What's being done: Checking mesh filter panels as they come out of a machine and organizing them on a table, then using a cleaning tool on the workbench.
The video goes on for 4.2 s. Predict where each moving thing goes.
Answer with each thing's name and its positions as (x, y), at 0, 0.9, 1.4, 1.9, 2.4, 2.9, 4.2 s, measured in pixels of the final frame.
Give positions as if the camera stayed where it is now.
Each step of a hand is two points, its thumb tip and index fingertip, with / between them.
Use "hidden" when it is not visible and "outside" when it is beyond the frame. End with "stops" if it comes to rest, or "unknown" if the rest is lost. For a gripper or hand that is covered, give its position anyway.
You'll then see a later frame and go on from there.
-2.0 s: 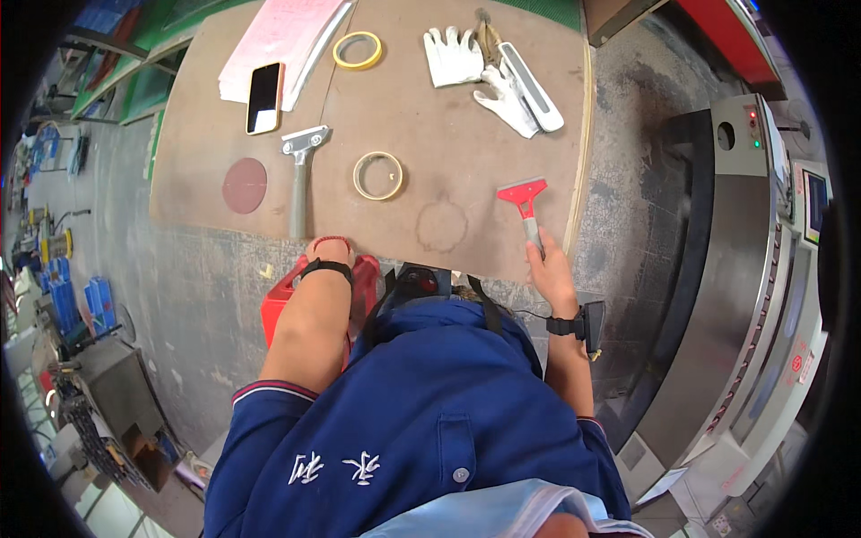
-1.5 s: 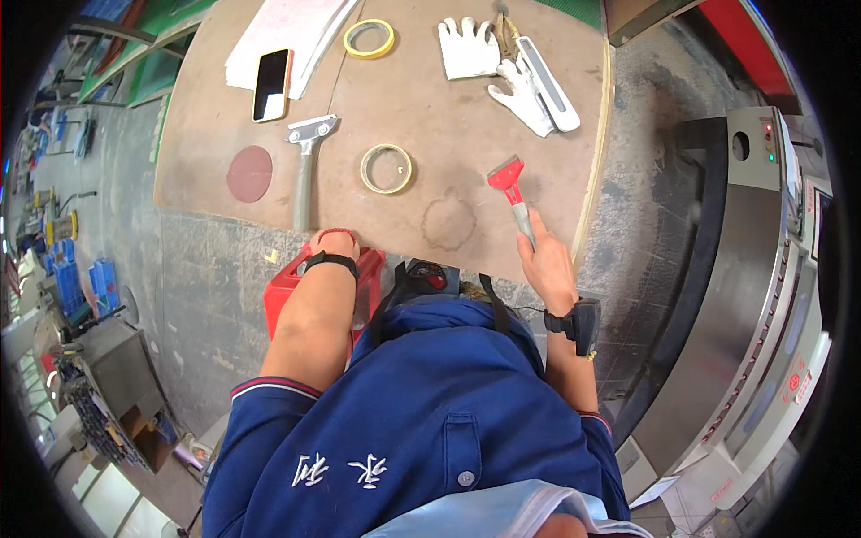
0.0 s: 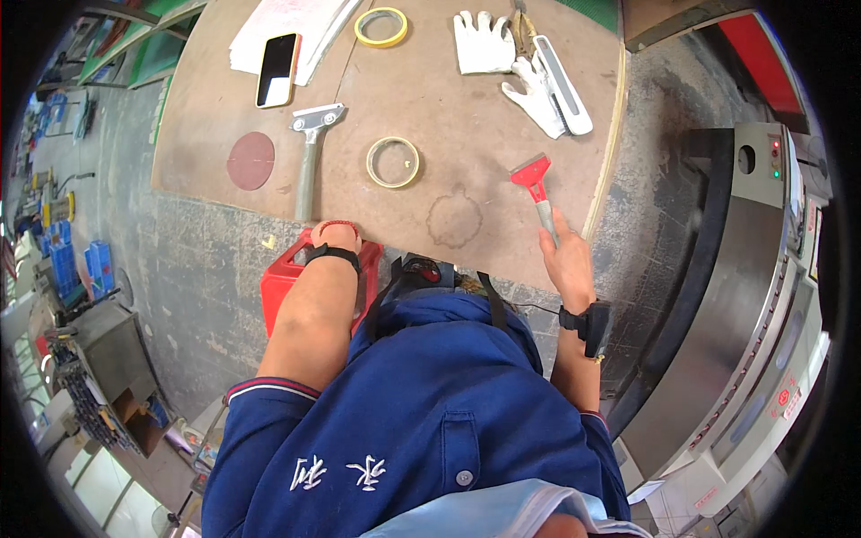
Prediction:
red-headed scraper with grey handle: (543, 207) (532, 215) (530, 217) (535, 197) (529, 220) (546, 227) (538, 231)
right hand: (544, 231)/(557, 210) (533, 238)/(547, 215) (531, 241)/(543, 217) (537, 224)/(550, 201) (531, 243)/(544, 221) (547, 252)/(559, 232) (536, 256)/(553, 234)

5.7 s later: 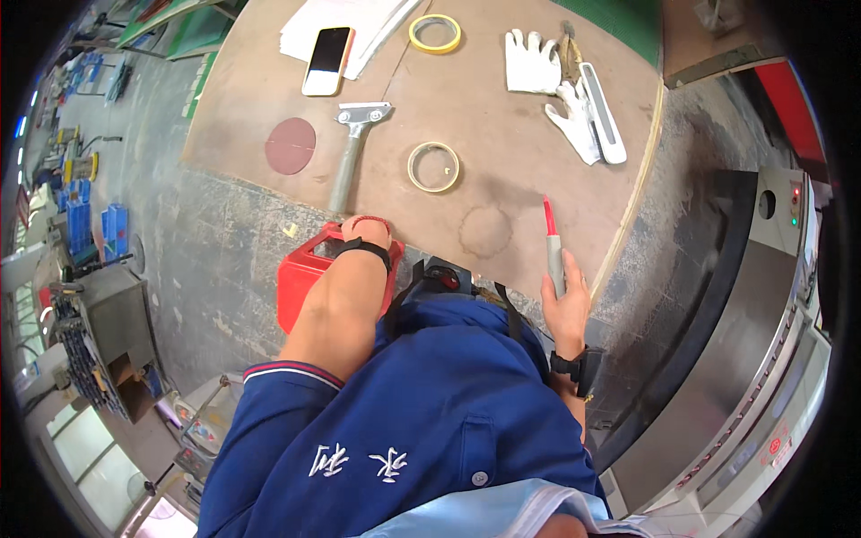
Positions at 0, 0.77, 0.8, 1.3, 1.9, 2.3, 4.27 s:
right hand: (551, 278)/(568, 252) (557, 279)/(576, 254) (557, 280)/(576, 254) (563, 287)/(582, 262) (553, 289)/(569, 257) (556, 285)/(571, 255) outside

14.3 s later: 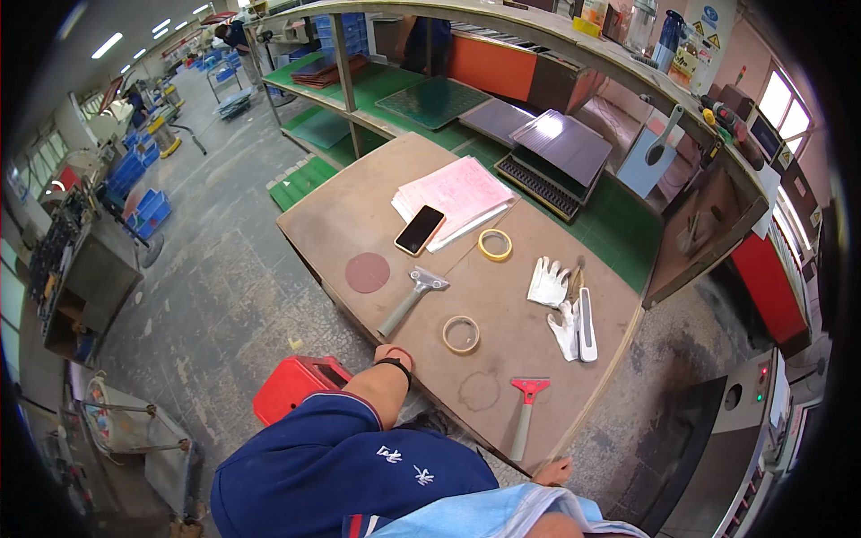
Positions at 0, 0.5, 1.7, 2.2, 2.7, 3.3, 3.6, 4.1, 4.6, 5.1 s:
right hand: (569, 457)/(567, 461) (570, 457)/(567, 460) (550, 466)/(559, 462) (553, 470)/(562, 468) (551, 461)/(559, 463) (573, 458)/(566, 463) stops

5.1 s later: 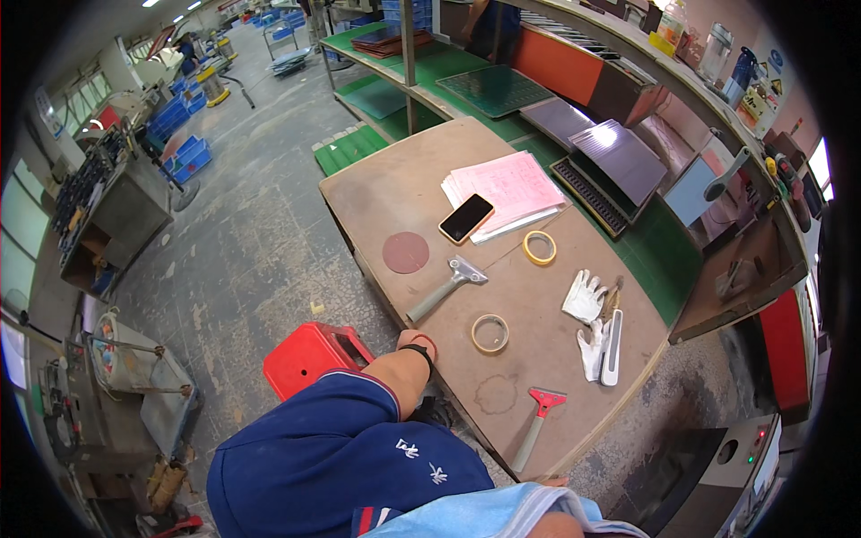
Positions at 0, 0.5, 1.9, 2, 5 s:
left hand: (416, 355)/(418, 355) (415, 351)/(416, 356) (414, 351)/(414, 357) (414, 351)/(413, 357) (406, 351)/(400, 355)
right hand: (569, 476)/(560, 480) (568, 476)/(560, 480) (568, 476)/(559, 480) (568, 476)/(559, 480) (550, 468)/(557, 467)

